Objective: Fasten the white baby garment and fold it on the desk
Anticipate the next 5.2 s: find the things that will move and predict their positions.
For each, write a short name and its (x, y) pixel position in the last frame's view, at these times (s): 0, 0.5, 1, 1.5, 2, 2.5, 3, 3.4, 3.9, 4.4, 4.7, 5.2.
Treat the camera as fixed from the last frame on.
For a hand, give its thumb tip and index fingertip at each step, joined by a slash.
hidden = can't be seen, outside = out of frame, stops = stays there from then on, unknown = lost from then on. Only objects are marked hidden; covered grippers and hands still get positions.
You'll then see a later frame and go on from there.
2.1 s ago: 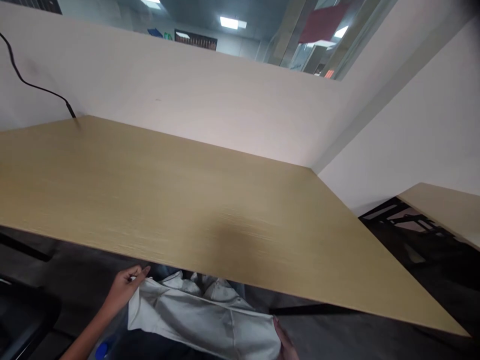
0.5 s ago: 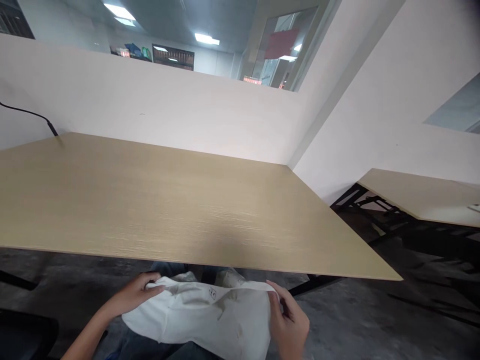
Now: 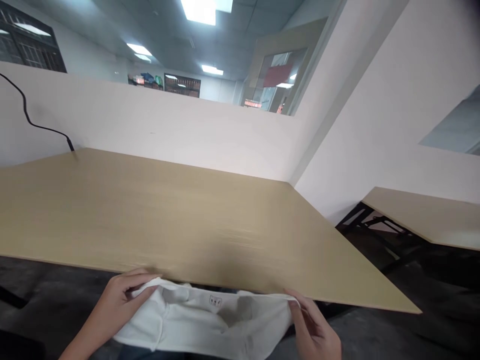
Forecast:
white patterned baby garment: (209, 322) (211, 307) (213, 284) (209, 239) (210, 222) (209, 221) (219, 223) (220, 223) (213, 228) (214, 226) (215, 226) (221, 220)
left hand: (157, 285)/(162, 281) (130, 270)/(125, 283) (133, 233)/(135, 235) (174, 199)/(171, 204) (179, 196)/(173, 201) (179, 191)/(175, 196) (208, 187)/(207, 191) (209, 195)/(205, 200) (206, 224)/(203, 212) (196, 216)/(192, 215) (184, 220)/(184, 216) (172, 205)/(179, 203)
right hand: (291, 300)/(285, 293) (294, 281)/(290, 294) (312, 268)/(306, 263) (257, 220)/(255, 221) (249, 206)/(253, 214) (254, 204)/(252, 206) (256, 202)/(257, 212) (254, 197)/(254, 207) (210, 213)/(208, 214) (235, 227)/(244, 232) (240, 224)/(242, 224) (251, 223)/(252, 225)

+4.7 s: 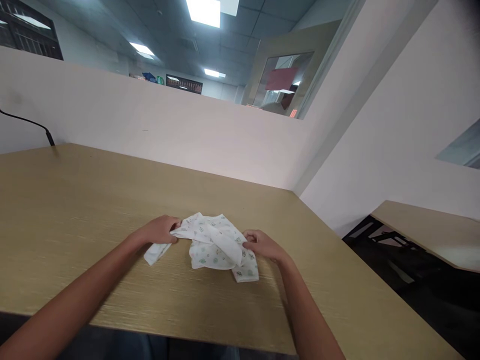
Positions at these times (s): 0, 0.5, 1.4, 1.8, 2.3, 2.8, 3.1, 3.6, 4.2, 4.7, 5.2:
white patterned baby garment: (212, 243) (219, 235) (209, 233) (208, 234) (211, 235) (211, 235) (210, 235) (211, 234) (209, 233) (206, 236) (206, 236)
left hand: (174, 238)/(173, 232) (160, 216)/(170, 213) (174, 212)/(174, 208) (154, 210)/(157, 205) (163, 204)/(161, 200) (160, 203)/(156, 194) (155, 197)/(147, 189) (177, 215)/(177, 208) (180, 216)/(182, 210) (174, 213)/(176, 209) (174, 213)/(176, 208)
right hand: (244, 245)/(246, 245) (257, 244)/(258, 245) (258, 241)/(263, 242) (264, 231)/(265, 231) (268, 224)/(268, 221) (272, 222)/(276, 217) (269, 224)/(274, 214) (252, 227)/(252, 223) (197, 269)/(188, 260) (190, 282)/(178, 274) (217, 248)/(232, 256)

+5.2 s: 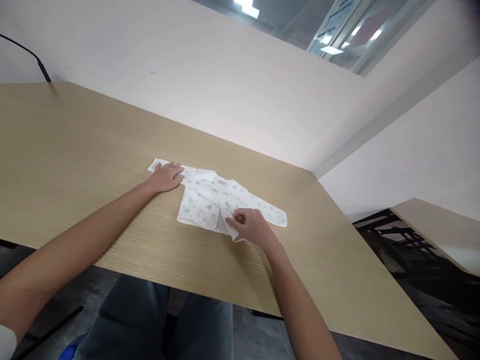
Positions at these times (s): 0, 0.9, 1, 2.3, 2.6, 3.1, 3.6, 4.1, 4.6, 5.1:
right hand: (227, 217)/(241, 226) (225, 190)/(223, 190) (227, 187)/(226, 187) (191, 236)/(189, 223) (189, 230)/(194, 226) (192, 231)/(199, 216) (197, 228)/(192, 229) (255, 201)/(255, 193) (223, 236)/(226, 232) (236, 222)/(233, 223)

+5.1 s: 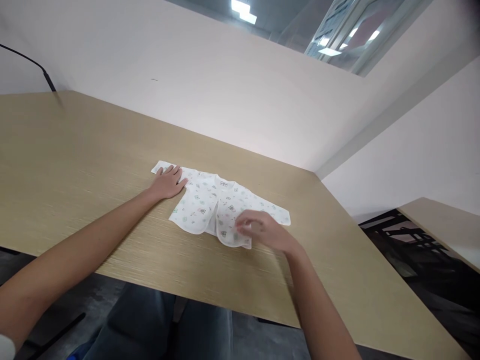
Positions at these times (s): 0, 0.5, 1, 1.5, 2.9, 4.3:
left hand: (186, 179)/(182, 171) (197, 178)/(198, 176) (211, 209)/(212, 193) (215, 213)/(219, 200) (186, 177)/(184, 167) (210, 180)/(190, 198)
right hand: (238, 227)/(235, 228) (258, 200)/(256, 192) (228, 214)/(234, 199) (228, 216)/(221, 207) (276, 199)/(272, 197) (275, 193)/(277, 211)

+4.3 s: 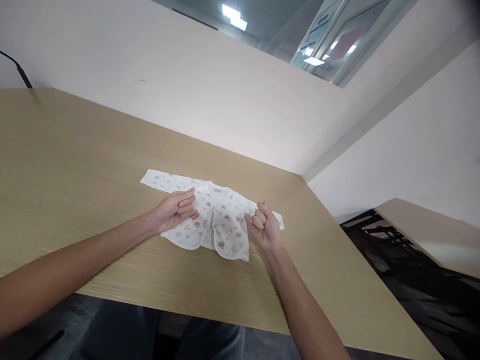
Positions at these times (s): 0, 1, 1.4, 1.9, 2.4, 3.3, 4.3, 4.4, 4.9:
white patterned baby garment: (212, 217) (212, 217) (212, 217) (212, 217) (212, 217) (212, 232) stops
left hand: (197, 188)/(178, 207) (182, 178)/(205, 177) (193, 187)/(196, 182) (182, 189)/(184, 188) (199, 222)/(207, 205) (211, 209)/(211, 209) (210, 210)/(211, 212) (210, 210)/(211, 211) (214, 209)/(211, 212)
right hand: (263, 199)/(265, 217) (279, 198)/(249, 185) (270, 198)/(248, 186) (266, 200)/(253, 202) (222, 223)/(216, 212) (221, 208)/(219, 209) (217, 210)/(218, 212) stops

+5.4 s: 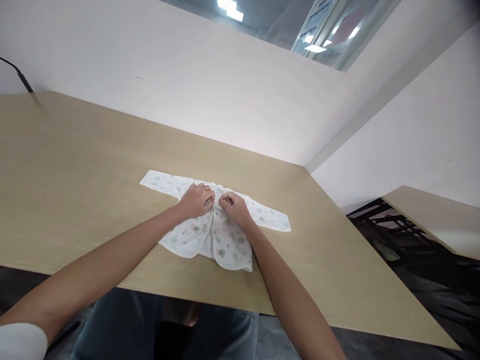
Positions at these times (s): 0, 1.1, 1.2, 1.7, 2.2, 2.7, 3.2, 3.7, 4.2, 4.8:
left hand: (212, 200)/(212, 202) (212, 210)/(210, 212) (210, 213)/(211, 214) (210, 212)/(214, 214) (215, 214)/(211, 215) (215, 215)/(212, 217) (213, 215)/(213, 216) (213, 214)/(210, 217) (213, 214)/(211, 216) (209, 204)/(208, 206)
right hand: (222, 202)/(221, 204) (217, 211)/(224, 215) (217, 214)/(222, 217) (215, 216)/(220, 217) (223, 212)/(219, 217) (222, 216)/(220, 217) (221, 217)/(220, 219) (221, 217)/(221, 219) (220, 216)/(221, 218) (222, 210)/(222, 211)

